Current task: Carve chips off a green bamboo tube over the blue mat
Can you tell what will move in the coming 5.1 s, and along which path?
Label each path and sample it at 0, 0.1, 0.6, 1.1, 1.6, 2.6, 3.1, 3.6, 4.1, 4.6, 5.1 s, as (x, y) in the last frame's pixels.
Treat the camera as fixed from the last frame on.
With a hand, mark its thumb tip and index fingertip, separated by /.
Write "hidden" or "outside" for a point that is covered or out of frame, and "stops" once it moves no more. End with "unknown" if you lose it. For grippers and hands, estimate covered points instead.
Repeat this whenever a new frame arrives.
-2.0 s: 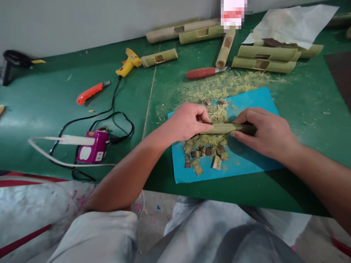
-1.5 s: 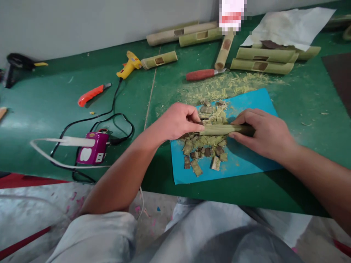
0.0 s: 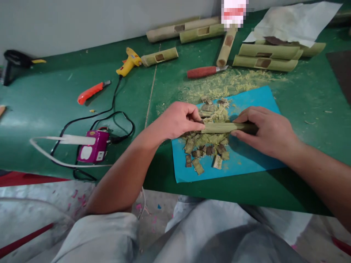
left hand: (207, 128)/(199, 127) (206, 128)/(199, 127) (209, 126)/(201, 126) (207, 125)/(200, 125) (207, 127)/(199, 126) (211, 126)/(202, 127) (208, 124)/(200, 124) (207, 123)/(200, 124) (210, 123)/(203, 122) (201, 113)/(200, 115) (202, 114)/(204, 114)
right hand: (235, 131)/(236, 127) (234, 131)/(236, 127) (234, 131)/(237, 126) (235, 130)/(237, 126) (235, 130)/(237, 126) (234, 130)/(237, 126) (234, 131)/(237, 126) (234, 131)/(237, 127) (234, 130)/(237, 126) (238, 133)/(234, 125) (244, 131)/(239, 124)

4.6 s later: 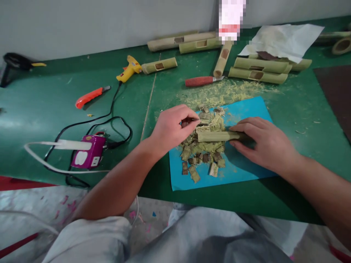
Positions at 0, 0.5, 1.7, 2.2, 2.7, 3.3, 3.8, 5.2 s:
green bamboo tube with a slot: (224, 136) (227, 134) (230, 132) (231, 132) (227, 136) stops
small dark piece of sandpaper: (186, 121) (188, 123) (186, 130) (190, 132) hidden hidden hidden hidden
left hand: (197, 121)/(197, 123) (199, 121)/(201, 122) (200, 125)/(207, 123) (205, 132)/(211, 128) (201, 143)/(208, 140) (205, 141)/(209, 139) stops
right hand: (233, 141)/(229, 133) (238, 139)/(234, 132) (238, 136)/(238, 128) (239, 136)/(239, 129) (234, 140)/(237, 134) stops

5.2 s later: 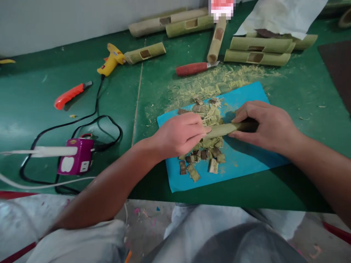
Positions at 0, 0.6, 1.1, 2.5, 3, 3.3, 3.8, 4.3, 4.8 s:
green bamboo tube with a slot: (227, 129) (225, 130) (227, 130) (228, 130) (227, 129) (226, 124) (228, 120) (231, 117) (232, 117)
blue mat: (222, 139) (222, 139) (222, 139) (222, 139) (222, 139) (222, 139) (223, 136) (222, 129) (223, 128)
small dark piece of sandpaper: hidden hidden hidden (170, 103) (181, 107) (169, 101) hidden hidden hidden
left hand: (203, 135)/(209, 135) (201, 133)/(207, 134) (204, 135)/(209, 135) (173, 104)/(178, 100) (178, 114)/(190, 101) (170, 107)/(178, 93) (194, 98)/(200, 81) (198, 88)/(207, 81) (193, 83)/(204, 78)
right hand: (231, 133)/(236, 126) (231, 133)/(236, 125) (232, 133)/(237, 124) (240, 135)/(240, 127) (237, 137)/(238, 128) (238, 133)/(239, 126) (236, 129)/(237, 123) (240, 125)/(244, 123) (241, 125)/(249, 124)

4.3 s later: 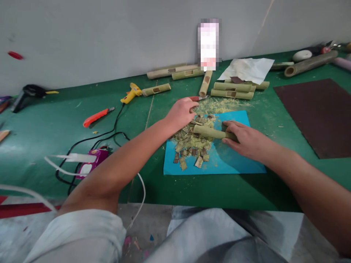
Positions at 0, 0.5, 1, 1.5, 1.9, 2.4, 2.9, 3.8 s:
green bamboo tube with a slot: (216, 133) (217, 133) (220, 131) (217, 131) (203, 163) (205, 150) (205, 150) (210, 148)
blue mat: (212, 143) (212, 143) (214, 139) (216, 135) stops
small dark piece of sandpaper: hidden hidden (188, 104) (171, 120) (173, 123) (175, 127) (171, 127) (172, 131)
pile of bamboo chips: (192, 141) (192, 141) (192, 141) (192, 141) (196, 135) (197, 131) (197, 126) (195, 126)
left hand: (192, 112)/(199, 108) (189, 109)/(196, 105) (194, 109)/(196, 102) (174, 123)/(177, 116) (177, 123)/(181, 119) (180, 127)/(184, 123) (177, 125)/(181, 122) (176, 132)/(180, 129)
right hand: (223, 139)/(227, 138) (224, 139)/(230, 138) (225, 136)/(231, 136) (224, 138)/(227, 133) (213, 166)/(212, 162) (214, 154)/(212, 148) (215, 153)/(211, 147) (219, 151)/(216, 145)

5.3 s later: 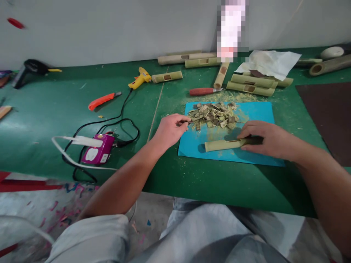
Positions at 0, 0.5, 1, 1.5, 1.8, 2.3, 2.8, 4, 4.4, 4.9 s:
green bamboo tube with a slot: (233, 144) (234, 135) (225, 141) (225, 141) (225, 142) (225, 142) (224, 142) (223, 142) (221, 141) (222, 139)
small dark piece of sandpaper: (183, 122) (183, 123) (198, 144) (196, 143) (197, 142) (197, 142) (194, 143) (200, 139) (205, 140) (204, 136)
left hand: (187, 124)/(191, 122) (186, 124)/(191, 121) (205, 143)/(211, 144) (200, 145)/(204, 146) (201, 143)/(205, 146) (202, 145)/(202, 149) (203, 145)/(203, 148) (203, 140)/(207, 140) (206, 142)/(211, 141) (203, 137)/(208, 135)
right hand: (242, 148)/(240, 141) (243, 139)/(241, 133) (237, 143)/(233, 138) (235, 144)/(231, 139) (231, 145)/(232, 140) (228, 146)/(232, 140) (228, 146)/(232, 140) (228, 145)/(231, 140) (229, 143)/(227, 140) (231, 142)/(227, 137)

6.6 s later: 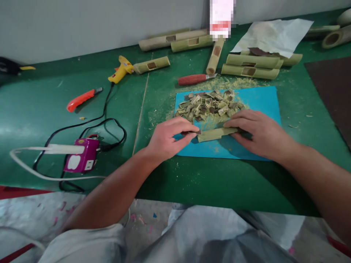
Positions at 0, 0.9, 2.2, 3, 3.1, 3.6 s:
green bamboo tube with a slot: (224, 132) (232, 131) (224, 136) (219, 137) stops
small dark piece of sandpaper: (192, 133) (189, 131) (189, 130) (203, 136) stops
left hand: (195, 133)/(199, 132) (193, 131)/(197, 129) (192, 130)/(198, 128) (202, 137)/(207, 137) (201, 138)/(205, 138) (201, 140)/(206, 138)
right hand: (233, 133)/(223, 128) (245, 133)/(239, 118) (234, 143)/(230, 134) (226, 142)/(222, 133) (225, 141)/(222, 135) (225, 141)/(223, 136)

